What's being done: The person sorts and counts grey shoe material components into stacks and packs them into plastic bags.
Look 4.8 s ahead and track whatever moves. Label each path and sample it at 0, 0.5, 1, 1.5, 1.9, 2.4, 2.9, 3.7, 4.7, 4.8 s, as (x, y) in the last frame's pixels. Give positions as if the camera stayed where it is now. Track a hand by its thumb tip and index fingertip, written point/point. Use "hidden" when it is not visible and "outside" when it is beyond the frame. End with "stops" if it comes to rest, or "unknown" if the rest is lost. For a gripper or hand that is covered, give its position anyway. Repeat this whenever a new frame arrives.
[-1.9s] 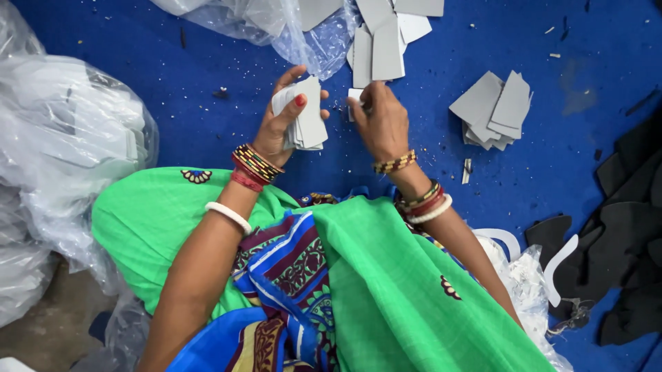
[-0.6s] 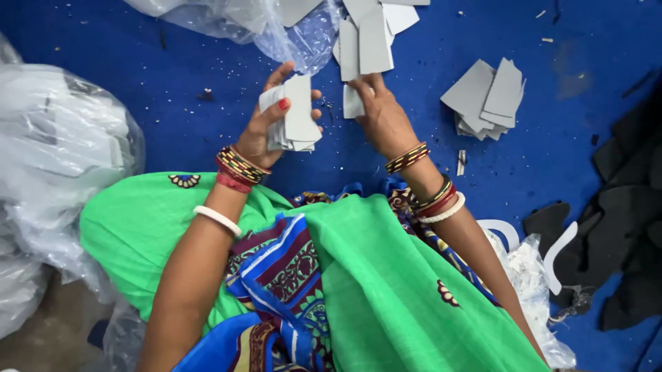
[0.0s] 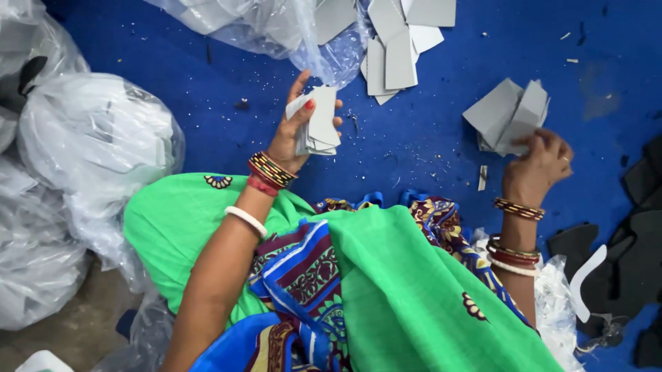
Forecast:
stack of grey shoe pieces: (316, 121) (362, 141) (351, 145) (337, 148) (288, 111) (272, 114) (251, 118) stops
stack of grey shoe pieces: hidden hidden hidden hidden hidden hidden hidden (426, 76) (344, 130) (347, 133)
grey shoe piece: (525, 116) (500, 115) stops
wide grey shoe piece: (430, 11) (430, 11) (430, 11) (430, 11) (430, 11) (461, 6) (405, 40) stops
grey shoe piece: hidden hidden hidden hidden hidden hidden (405, 113) (405, 113) (375, 125) (350, 130)
left hand: (313, 102)/(312, 70) (373, 167)/(341, 91) (370, 169)/(359, 116) (336, 153)/(347, 108) (288, 113)/(264, 94) (289, 107)/(283, 77) (364, 155)/(368, 142) (358, 140)/(364, 133) (324, 107)/(343, 89) (323, 107)/(344, 88)
right hand: (528, 154)/(518, 141) (338, 175)/(332, 137) (334, 156)/(353, 119) (345, 162)/(338, 129) (339, 115)/(335, 101) (384, 41)/outside (441, 82)/(429, 49) (415, 94)/(444, 80) (374, 140)/(379, 126) (365, 141)/(368, 123)

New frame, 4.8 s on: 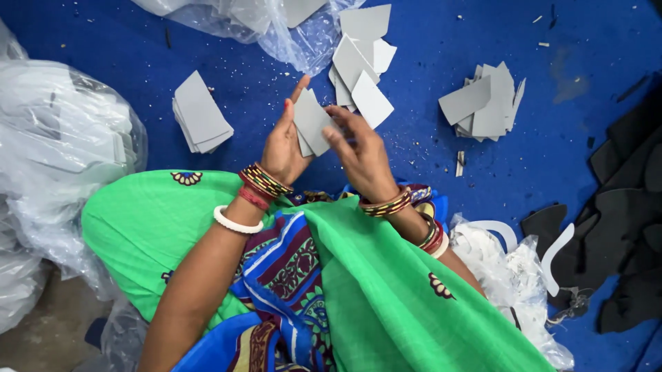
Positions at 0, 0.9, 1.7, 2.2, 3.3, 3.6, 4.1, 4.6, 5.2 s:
stack of grey shoe pieces: (311, 124) (304, 130) (301, 126) (296, 126) stops
grey shoe piece: (371, 99) (469, 88) (453, 93) (453, 93) hidden hidden hidden hidden hidden
grey shoe piece: (353, 61) (353, 61) (324, 98) hidden hidden hidden hidden hidden hidden
grey shoe piece: hidden hidden (354, 71) (348, 76) (457, 97) (457, 97) (457, 97) hidden hidden
grey shoe piece: hidden hidden hidden hidden (348, 91) (334, 84) (337, 96) (451, 99) (451, 99)
grey shoe piece: hidden hidden hidden hidden hidden hidden hidden (347, 85) (297, 119)
left hand: (284, 97)/(305, 76) (289, 100)/(316, 95) (277, 94)/(302, 74) (270, 93)/(303, 90) (274, 95)/(305, 86) (273, 95)/(305, 86) (271, 95)/(301, 86) (271, 95)/(300, 84) (266, 95)/(294, 74)
right hand: (330, 131)/(333, 112) (411, 95)/(435, 72) (337, 114)/(337, 111) (345, 104)/(364, 66) (368, 102)/(395, 72) (355, 102)/(365, 86) (345, 97)/(358, 72) (362, 102)/(376, 82) (351, 100)/(353, 80)

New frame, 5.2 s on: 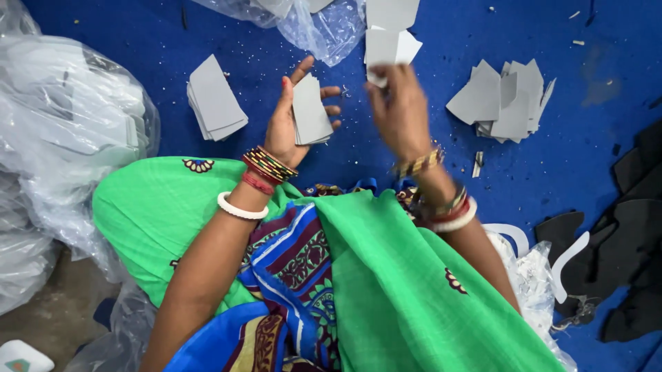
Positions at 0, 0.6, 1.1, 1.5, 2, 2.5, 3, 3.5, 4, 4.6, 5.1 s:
stack of grey shoe pieces: (310, 111) (310, 116) (313, 113) (316, 113) (313, 113) (317, 109) (312, 114) (304, 116) (307, 113) (309, 115) (319, 133)
wide grey shoe piece: (392, 12) (392, 12) (392, 12) (392, 12) (392, 12) (392, 12) outside hidden hidden hidden hidden
grey shoe piece: (381, 50) (446, 93) (490, 97) hidden hidden hidden hidden hidden hidden hidden hidden
grey shoe piece: hidden (405, 75) (408, 80) (422, 65) (403, 67) (321, 106) hidden hidden hidden hidden hidden
bunch of grey shoe pieces: hidden hidden hidden hidden hidden hidden hidden hidden outside (369, 34) (369, 34)
left hand: (281, 79)/(310, 58) (286, 80)/(317, 78) (290, 81)/(322, 74) (294, 80)/(325, 74) (293, 81)/(324, 75) (286, 80)/(311, 58) (288, 78)/(314, 86) (281, 80)/(309, 76) (283, 80)/(312, 74) (293, 82)/(317, 78) (310, 108)/(317, 93)
right hand: (368, 89)/(372, 68) (455, 98)/(467, 97) (406, 87)/(408, 53) (438, 63)/(440, 60) (416, 74)/(409, 45) (336, 91)/(346, 77) (422, 24)/(414, 5) (332, 17)/outside outside (401, 65)/(427, 46) (392, 105)/(394, 101)

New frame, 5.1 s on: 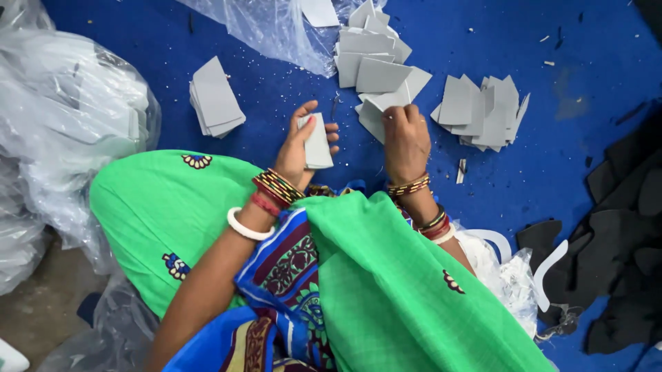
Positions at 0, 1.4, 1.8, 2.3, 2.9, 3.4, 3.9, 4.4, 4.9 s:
stack of grey shoe pieces: (316, 142) (337, 141) (331, 139) (331, 139) (325, 135) (330, 133) (323, 132) stops
grey shoe piece: hidden (370, 120) (372, 123) (464, 106) (464, 106) (464, 106) (464, 106) (464, 106) hidden
grey shoe piece: hidden hidden hidden hidden (386, 111) (386, 111) (379, 119) (409, 120) (485, 101)
left hand: (309, 118)/(315, 104) (316, 107)/(341, 99) (324, 115)/(336, 104) (328, 118)/(340, 106) (318, 112)/(329, 101) (319, 112)/(337, 96) (315, 113)/(325, 97) (316, 114)/(328, 111) (317, 112)/(327, 107)
right hand: (385, 118)/(387, 115) (361, 132)/(368, 124) (378, 143)/(381, 128) (426, 118)/(435, 106) (398, 126)/(403, 121) (344, 130)/(351, 118) (386, 136)/(384, 105) (428, 127)/(429, 110) (373, 102)/(397, 71)

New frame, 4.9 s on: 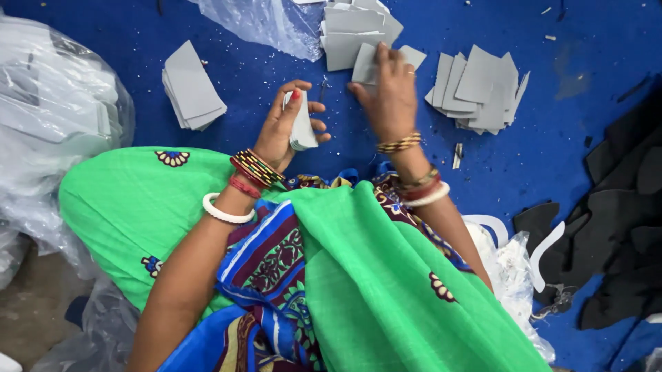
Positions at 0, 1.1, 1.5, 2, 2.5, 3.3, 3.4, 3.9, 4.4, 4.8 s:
grey shoe piece: (367, 65) (392, 69) (490, 55) stops
grey shoe piece: hidden (364, 89) (364, 89) (347, 95) hidden hidden hidden hidden hidden hidden
grey shoe piece: hidden hidden hidden hidden hidden (367, 91) (367, 93) (428, 85) (464, 84) (464, 84)
grey shoe piece: hidden hidden (396, 65) (396, 65) (396, 65) (396, 65) (396, 65) (396, 65) (400, 62) (320, 115)
left hand: (296, 95)/(307, 88) (299, 98)/(311, 91) (300, 96)/(311, 89) (301, 98)/(306, 75) (298, 100)/(310, 90) (287, 93)/(309, 78) (290, 95)/(311, 83) (292, 98)/(307, 88) (292, 97)/(306, 83) (293, 92)/(311, 72)
right hand: (358, 80)/(382, 44) (408, 72)/(406, 70) (433, 91)/(451, 76) (346, 108)/(357, 89) (374, 113)/(381, 77) (368, 105)/(373, 79) (369, 113)/(374, 74) (438, 91)/(448, 72) (380, 75)/(408, 46) (331, 129)/(351, 91)

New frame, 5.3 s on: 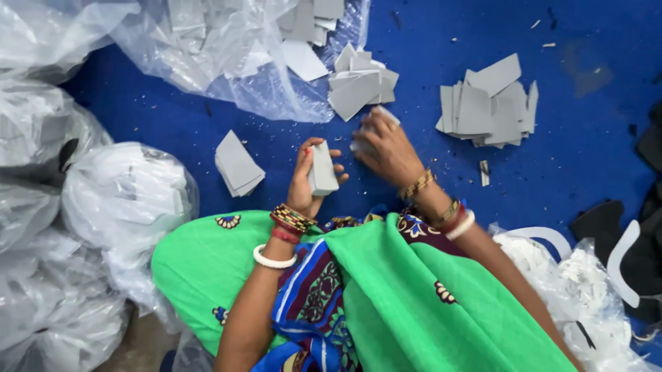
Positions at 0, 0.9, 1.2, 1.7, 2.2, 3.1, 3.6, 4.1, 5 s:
stack of grey shoe pieces: (322, 168) (329, 168) (329, 163) (338, 170) (340, 168) (331, 170) (331, 173) (327, 163) (329, 165)
grey shoe piece: hidden (387, 131) (465, 107) (478, 115) (478, 115) (478, 115) (478, 115) (478, 115) hidden
grey shoe piece: hidden hidden (394, 124) (398, 125) (341, 165) hidden hidden hidden hidden
grey shoe piece: hidden hidden hidden hidden (398, 133) (390, 139) (401, 156) (326, 161) hidden
grey shoe piece: hidden hidden hidden hidden hidden hidden (384, 146) (384, 146) (478, 94)
left hand: (308, 150)/(321, 141) (316, 150)/(329, 140) (317, 146)/(329, 135) (326, 149)/(337, 138) (328, 152)/(335, 132) (318, 152)/(330, 142) (322, 154)/(333, 145) (316, 148)/(322, 132) (315, 149)/(324, 136)
right hand: (360, 154)/(358, 135) (387, 145)/(402, 125) (464, 113)/(485, 95) (387, 148)/(406, 117) (355, 170)/(365, 153) (395, 148)/(405, 120) (417, 146)/(409, 132) (355, 166)/(359, 159) (475, 120)/(468, 110)

